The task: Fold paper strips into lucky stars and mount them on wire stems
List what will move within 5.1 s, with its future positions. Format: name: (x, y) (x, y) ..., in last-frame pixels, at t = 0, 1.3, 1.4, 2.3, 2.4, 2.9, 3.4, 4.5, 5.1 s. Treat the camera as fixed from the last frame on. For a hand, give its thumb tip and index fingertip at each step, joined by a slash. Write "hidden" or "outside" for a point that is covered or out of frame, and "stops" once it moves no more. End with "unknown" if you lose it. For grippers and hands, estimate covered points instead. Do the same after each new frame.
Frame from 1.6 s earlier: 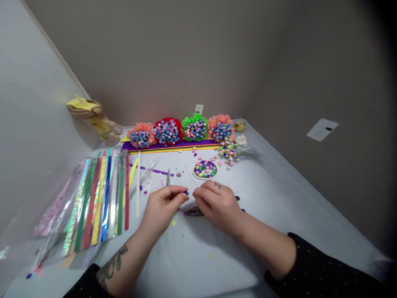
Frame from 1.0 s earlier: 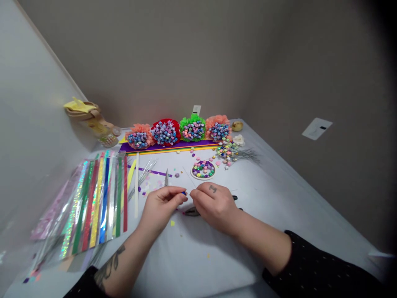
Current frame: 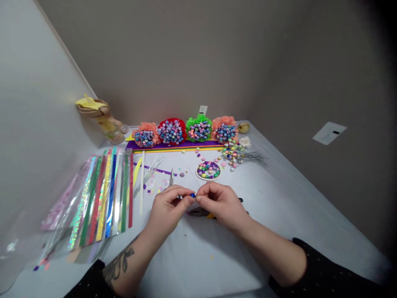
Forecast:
blue paper star: (193, 195) (192, 195) (192, 195) (190, 193) (193, 195) (194, 198) (193, 198) (194, 187) (220, 164)
thin wire stem: hidden hidden hidden (195, 197) hidden hidden hidden (190, 193) (198, 181)
right hand: (197, 199)/(199, 201) (195, 198)/(200, 201) (195, 198)/(199, 201) (199, 197)/(200, 202) (199, 196)/(200, 201) (199, 200)/(199, 204) (200, 196)/(197, 200) (193, 196)/(194, 189) (235, 159)/(222, 162)

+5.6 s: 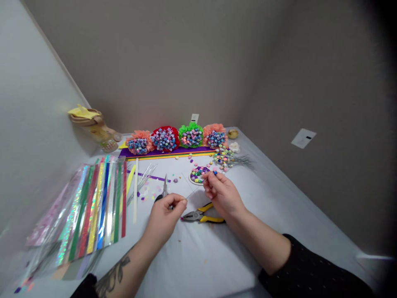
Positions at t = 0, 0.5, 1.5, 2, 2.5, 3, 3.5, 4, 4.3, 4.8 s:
yellow and black pliers: (202, 214) (202, 214) (202, 214) (202, 214) (202, 214) (202, 214) (200, 218) (194, 212) (191, 188) (187, 191)
thin wire stem: (197, 190) (192, 196) (239, 156) hidden hidden hidden hidden hidden hidden hidden
thin wire stem: hidden hidden hidden (140, 178) (160, 183) (181, 188) (146, 176) (144, 176) (154, 180) (163, 182)
left hand: (186, 202)/(186, 207) (188, 205)/(187, 211) (147, 184)/(149, 182) (131, 189)/(134, 192) (170, 194)/(170, 197) (172, 191)/(173, 193) (143, 178)/(143, 179) (136, 179)/(140, 184) (148, 188)/(153, 183) (154, 195)/(161, 186)
right hand: (208, 174)/(205, 178) (193, 190)/(197, 194) (245, 157)/(242, 156) (229, 160)/(226, 158) (192, 198)/(196, 193) (196, 191)/(195, 196) (210, 229)/(207, 211) (213, 218)/(211, 213) (198, 207)/(197, 203) (196, 207)/(187, 201)

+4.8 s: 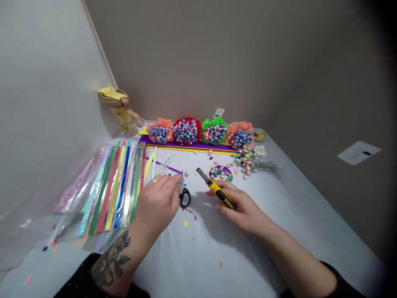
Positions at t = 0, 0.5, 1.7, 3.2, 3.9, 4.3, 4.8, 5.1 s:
thin wire stem: (185, 174) (186, 174) (192, 176) (190, 178) (191, 178) (192, 180) (191, 183) (190, 184)
left hand: (176, 185)/(183, 177) (177, 185)/(183, 178) (180, 187)/(188, 180) (182, 187)/(191, 187) (182, 190)/(189, 183) (183, 190)/(191, 185) (183, 190)/(192, 192) (184, 190)/(192, 193)
right hand: (218, 207)/(208, 198) (218, 207)/(208, 199) (217, 205)/(209, 191) (212, 210)/(204, 193) (213, 207)/(206, 196) (213, 207)/(206, 195) (217, 210)/(209, 201) (220, 215)/(210, 206)

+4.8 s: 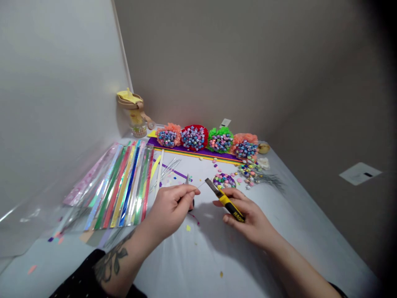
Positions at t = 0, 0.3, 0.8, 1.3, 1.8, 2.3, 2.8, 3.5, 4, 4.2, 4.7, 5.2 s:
yellow and black pliers: (222, 198) (223, 199) (223, 198) (222, 197) (222, 198) (230, 186) (205, 225) (211, 224) stops
thin wire stem: (199, 187) (198, 188) (199, 187) (199, 188) (199, 188) (191, 186) (189, 185) (270, 174) (274, 173) (275, 174) (281, 173) (253, 175)
left hand: (191, 194)/(199, 196) (192, 194)/(199, 197) (196, 195)/(201, 198) (199, 196)/(202, 199) (197, 198)/(202, 201) (191, 188)/(193, 190) (187, 183)/(186, 181) (222, 188)/(223, 190) (224, 179)/(218, 178) (222, 177)/(217, 176) (223, 181)/(220, 180) (223, 179)/(220, 181)
right hand: (222, 216)/(214, 207) (226, 221)/(215, 211) (223, 218)/(214, 204) (222, 218)/(213, 205) (223, 216)/(214, 206) (229, 212)/(219, 195) (215, 221)/(206, 211) (281, 167)/(279, 170) (280, 166)/(279, 169) (282, 166)/(283, 168) (287, 166)/(288, 169) (257, 177)/(257, 176)

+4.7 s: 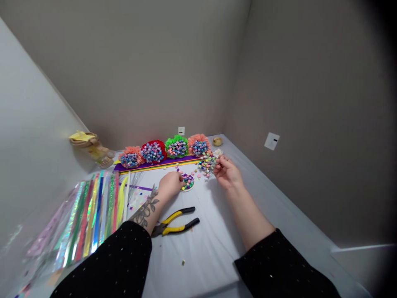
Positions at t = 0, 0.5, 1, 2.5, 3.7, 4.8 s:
thin wire stem: (217, 162) (192, 173) (165, 204) (167, 206) (170, 208) (163, 210)
green paper star: hidden (177, 182) (160, 203) (162, 206) (167, 208) (166, 209)
left hand: (183, 184)/(183, 183) (175, 183)/(177, 185) (161, 202)/(163, 200) (162, 205)/(163, 204) (166, 211)/(169, 209) (158, 209)/(162, 211)
right hand: (218, 156)/(222, 158) (194, 173)/(196, 172) (171, 204)/(167, 207) (173, 206)/(170, 210) (174, 208)/(171, 213) (173, 206)/(173, 209)

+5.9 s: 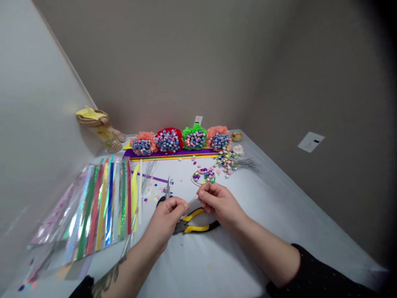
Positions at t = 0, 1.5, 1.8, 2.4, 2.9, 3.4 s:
shiny blue paper strip: hidden hidden hidden (143, 188) (137, 203) (164, 248)
right hand: (198, 192)/(200, 196) (241, 164)/(237, 160) unknown

